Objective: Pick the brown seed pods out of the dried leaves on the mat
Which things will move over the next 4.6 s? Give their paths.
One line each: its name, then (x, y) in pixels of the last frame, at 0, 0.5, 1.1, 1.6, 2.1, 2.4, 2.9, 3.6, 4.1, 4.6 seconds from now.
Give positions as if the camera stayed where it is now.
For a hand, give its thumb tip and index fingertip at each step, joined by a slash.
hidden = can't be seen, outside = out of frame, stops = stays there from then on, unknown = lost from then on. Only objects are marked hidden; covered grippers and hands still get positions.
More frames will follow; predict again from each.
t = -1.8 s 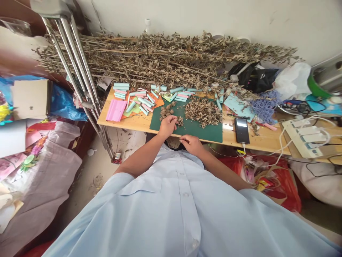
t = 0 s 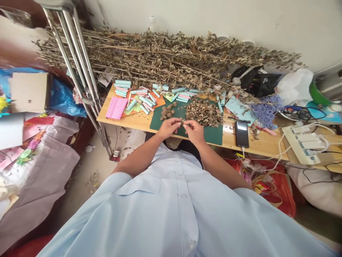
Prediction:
right hand: (185, 125)/(185, 124) (181, 124)/(183, 123) (182, 124)/(184, 123) (185, 125)/(186, 123) (184, 124)/(185, 121) (182, 122)/(183, 122) (185, 119)/(185, 121) (184, 119)/(182, 117) (183, 118)/(183, 121) (185, 117)/(184, 117)

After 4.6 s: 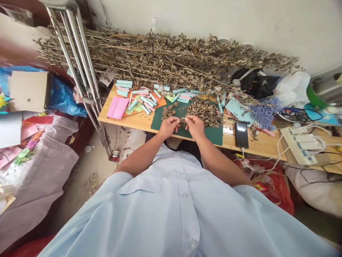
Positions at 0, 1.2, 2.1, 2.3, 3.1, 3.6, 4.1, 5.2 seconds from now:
left hand: (180, 121)/(180, 122) (181, 122)/(180, 124) (180, 123)/(180, 125) (180, 123)/(180, 126) (180, 121)/(180, 123) (180, 119)/(179, 121) (181, 117)/(179, 118) (182, 138)/(182, 137)
right hand: (186, 117)/(185, 118) (183, 120)/(182, 123) (182, 122)/(184, 118) (182, 122)/(184, 118) (186, 125)/(187, 124) stops

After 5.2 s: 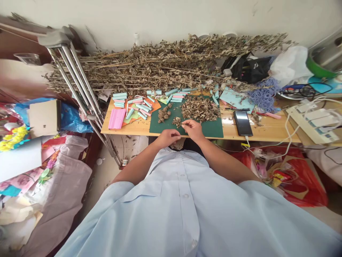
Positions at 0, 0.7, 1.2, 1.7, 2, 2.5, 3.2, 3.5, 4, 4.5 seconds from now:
left hand: (180, 137)/(180, 135) (176, 126)/(176, 128) (175, 123)/(174, 125) (174, 123)/(175, 125) (174, 123)/(175, 125) (174, 123)/(174, 124) (175, 128)/(175, 128) (178, 140)/(181, 140) (175, 123)/(175, 126) (174, 121)/(175, 123)
right hand: (183, 125)/(182, 124) (178, 125)/(177, 120) (179, 119)/(179, 118) (175, 121)/(176, 117) (175, 122)/(176, 116) (177, 118)/(179, 117) (179, 119)/(181, 119) (180, 121)/(181, 121) (176, 123)/(177, 123) (179, 119)/(179, 119)

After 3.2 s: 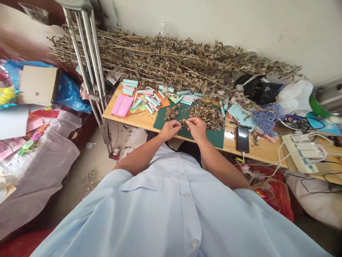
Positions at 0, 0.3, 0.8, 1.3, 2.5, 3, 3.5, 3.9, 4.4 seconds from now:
small dried leaf sprig: hidden hidden hidden hidden hidden hidden (202, 129) (184, 125) (185, 124)
left hand: (180, 129)/(181, 129) (181, 141)/(184, 141) (182, 124)/(181, 126) (181, 121)/(181, 123) (184, 128)/(190, 122) (183, 127)/(188, 124) (187, 124)/(187, 125) (186, 124)/(185, 125) (185, 127)/(184, 128)
right hand: (187, 121)/(188, 122) (187, 123)/(187, 123) (183, 124)/(183, 124) (186, 121)/(185, 121) (189, 135)/(185, 134) (203, 133)/(202, 129) (201, 129)/(198, 125) (186, 131)/(182, 129) (185, 124)/(186, 118)

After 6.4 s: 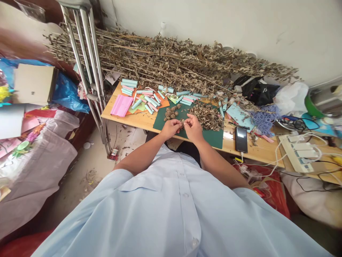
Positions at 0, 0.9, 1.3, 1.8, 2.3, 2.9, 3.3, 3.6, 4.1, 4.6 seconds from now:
left hand: (182, 125)/(182, 127) (182, 123)/(180, 126) (183, 123)/(181, 127) (182, 123)/(181, 126) (182, 125)/(182, 127) (181, 126)/(182, 128) (181, 126)/(182, 128) (180, 122)/(181, 123) (178, 121)/(181, 118) (181, 125)/(182, 125)
right hand: (185, 123)/(187, 115) (187, 121)/(185, 120) (184, 121)/(184, 118) (183, 121)/(184, 117) (182, 122)/(184, 117) (184, 121)/(186, 117) (189, 119)/(191, 115) (192, 124)/(194, 120) (193, 129)/(194, 125) (191, 128)/(192, 124)

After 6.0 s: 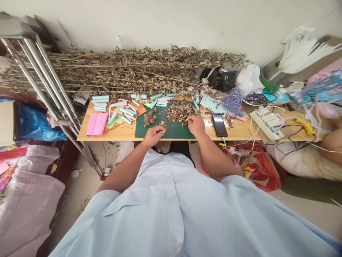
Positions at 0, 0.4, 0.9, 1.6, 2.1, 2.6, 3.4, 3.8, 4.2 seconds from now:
small dried leaf sprig: hidden (190, 113) (167, 126) (163, 127) stops
left hand: (165, 132)/(165, 133) (164, 131)/(163, 132) (165, 130)/(163, 125) (164, 130)/(164, 130) (163, 129)/(164, 131) (162, 129)/(163, 131) (162, 129)/(163, 132) (161, 130)/(163, 132) (160, 127)/(162, 130)
right hand: (190, 121)/(187, 119) (190, 114)/(189, 112) (171, 124)/(168, 124) (166, 129)/(163, 124) (166, 129)/(163, 120) (167, 126)/(165, 119) (165, 128)/(162, 124) (166, 129)/(163, 124) (167, 128)/(165, 123)

